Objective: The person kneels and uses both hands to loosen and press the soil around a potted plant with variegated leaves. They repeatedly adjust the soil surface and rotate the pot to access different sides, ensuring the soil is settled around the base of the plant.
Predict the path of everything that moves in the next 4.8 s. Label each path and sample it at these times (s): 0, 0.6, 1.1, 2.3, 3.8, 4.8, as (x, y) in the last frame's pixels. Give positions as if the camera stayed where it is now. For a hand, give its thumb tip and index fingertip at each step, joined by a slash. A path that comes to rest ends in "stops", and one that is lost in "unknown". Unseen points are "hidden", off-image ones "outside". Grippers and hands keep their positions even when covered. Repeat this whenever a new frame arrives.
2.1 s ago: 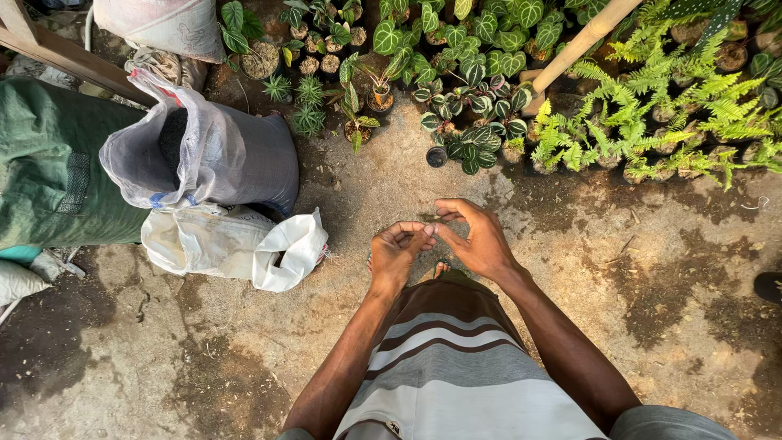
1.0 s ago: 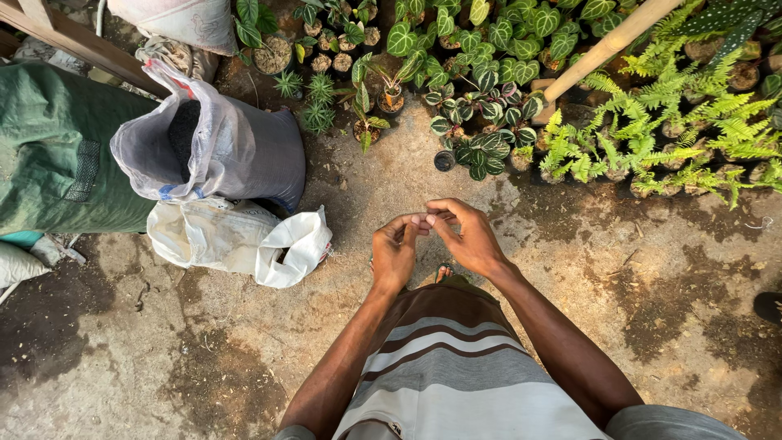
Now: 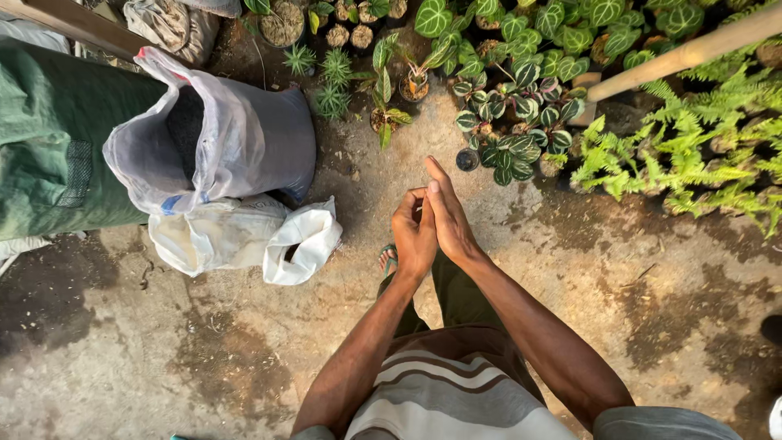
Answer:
variegated plant in black pot: (384, 119) (384, 119) (384, 119) (384, 119) (404, 136) (398, 148)
left hand: (432, 197)/(437, 196) (427, 160)/(430, 141) (443, 162)/(441, 140) (415, 123)/(416, 113) (379, 137)/(379, 131) (390, 155)/(387, 146)
right hand: (436, 186)/(429, 160) (440, 156)/(438, 137) (442, 147)/(444, 126) (413, 118)/(410, 106) (427, 140)/(425, 137) (416, 150)/(415, 143)

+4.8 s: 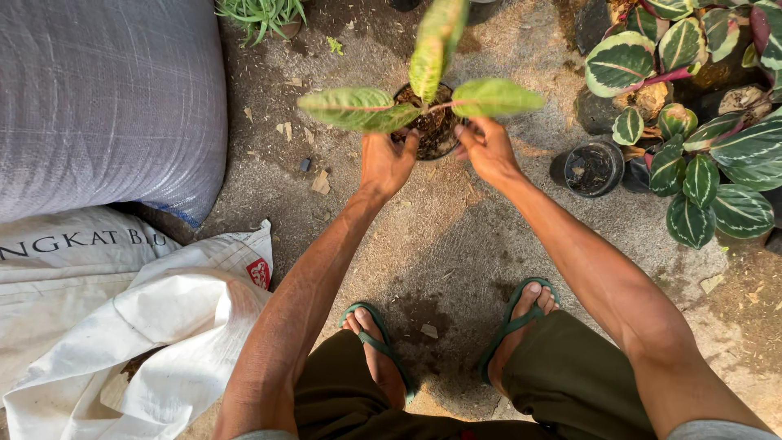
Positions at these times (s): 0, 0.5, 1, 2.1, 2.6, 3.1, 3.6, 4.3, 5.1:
left hand: (413, 135)/(411, 115) (416, 125)/(410, 121) (420, 125)/(411, 126) (421, 133)/(420, 131) stops
right hand: (458, 128)/(457, 112) (443, 136)/(447, 134) (425, 142)/(436, 142) (424, 140)/(438, 144) (429, 142)/(437, 145) stops

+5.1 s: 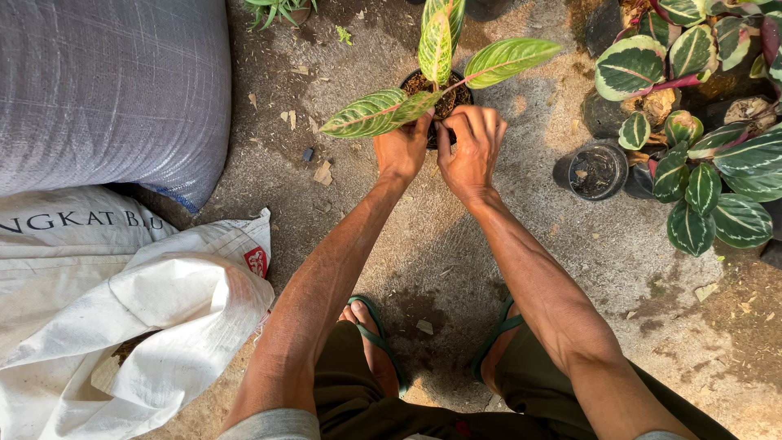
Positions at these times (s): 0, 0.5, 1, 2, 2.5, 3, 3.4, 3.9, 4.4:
left hand: (430, 112)/(425, 115) (423, 124)/(424, 109) (423, 124)/(426, 117) (431, 126)/(430, 113) (432, 121)/(430, 116) (433, 121)/(432, 117) (437, 127)/(432, 110) (447, 125)/(438, 112) (444, 125)/(439, 118)
right hand: (441, 126)/(448, 127) (443, 126)/(447, 123) (440, 127)/(444, 126) (439, 125)/(447, 120) (441, 124)/(446, 125) (445, 123)/(450, 122) stops

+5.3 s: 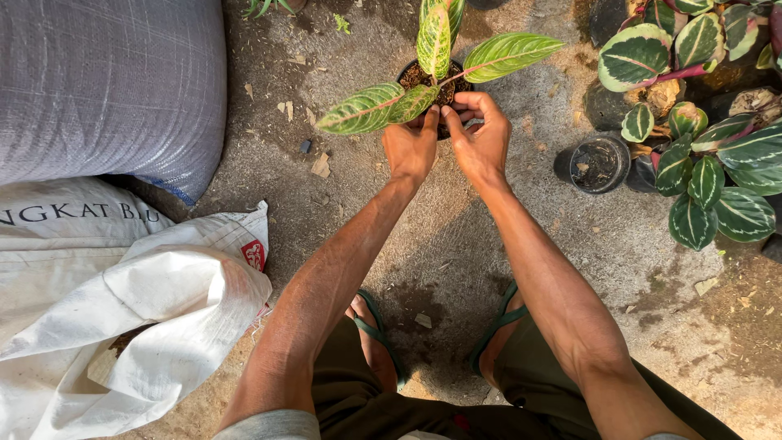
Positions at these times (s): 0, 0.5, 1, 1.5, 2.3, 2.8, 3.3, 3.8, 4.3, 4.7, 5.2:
variegated plant in black pot: (435, 94) (434, 93) (431, 93) (433, 91) (432, 92) (431, 95) (429, 100) (466, 62) (472, 62) (472, 71) (458, 88)
small dried orange leaf: hidden hidden (447, 112) (451, 107) (449, 107) (443, 112) (441, 114) (501, 56) (525, 58) (510, 72) (483, 95)
left hand: (435, 111)/(431, 116) (434, 111)/(430, 114) (431, 121)/(429, 127) (442, 118)/(435, 120) (428, 124)/(429, 126) (422, 123)/(401, 112) (398, 119)/(395, 113) (438, 84)/(404, 68) (428, 85)/(414, 63) (422, 85)/(423, 72) (415, 103)/(410, 82)
right hand: (444, 112)/(453, 100) (450, 110)/(456, 96) (455, 105)/(458, 95) (450, 111)/(459, 95) (452, 111)/(460, 94) (452, 123)/(471, 91) (469, 106)/(468, 99) (520, 65)/(548, 33) (519, 65)/(528, 56) (512, 80)/(520, 74) (482, 111)/(494, 102)

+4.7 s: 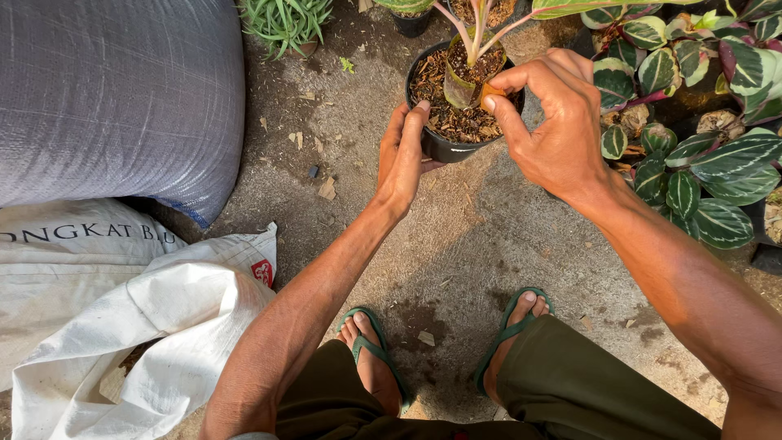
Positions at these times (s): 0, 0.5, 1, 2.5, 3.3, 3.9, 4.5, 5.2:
variegated plant in black pot: (463, 97) (453, 113) (440, 142) stops
small dried orange leaf: (491, 93) (473, 114) (451, 158) hidden hidden hidden hidden hidden
left hand: (420, 108)/(422, 100) (415, 125)/(411, 110) (412, 148)/(402, 139) (433, 163)/(435, 151) (438, 163)/(432, 162) (440, 166)/(436, 160) (445, 158)/(441, 156) (440, 166)/(436, 162)
right hand: (493, 99)/(499, 94) (472, 128)/(482, 120) (449, 165)/(456, 160) (446, 164)/(452, 160) (454, 158)/(457, 154) (457, 158)/(458, 151) (449, 164)/(452, 151) (467, 154)/(466, 142)

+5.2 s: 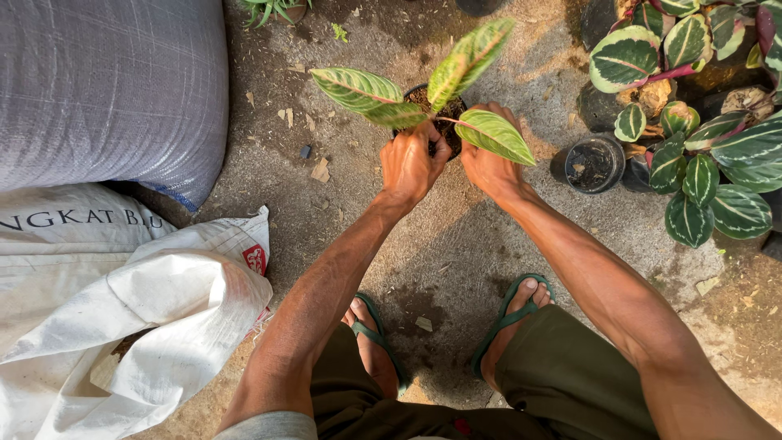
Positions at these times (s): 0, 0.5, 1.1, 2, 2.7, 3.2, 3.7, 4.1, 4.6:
variegated plant in black pot: (433, 119) (428, 123) (429, 125) (434, 102) (455, 63) (498, 74) (485, 77) (481, 83) (487, 84)
small dried orange leaf: hidden (463, 131) hidden hidden (475, 234) stops
left hand: (438, 145)/(434, 142) (443, 148)/(428, 140) (432, 170)/(427, 179) (397, 114)/(400, 114) (395, 68)/(404, 79) (453, 70)/(428, 74) (485, 89)/(444, 34) (475, 63)/(450, 22) (475, 64)/(451, 23)
right hand: (468, 132)/(468, 119) (473, 124)/(467, 122) (477, 152)/(471, 155) (490, 153)/(490, 165) (502, 158)/(514, 179) (549, 77)/(506, 71) (536, 89)/(508, 75) (542, 76)/(505, 82) (548, 72)/(512, 78)

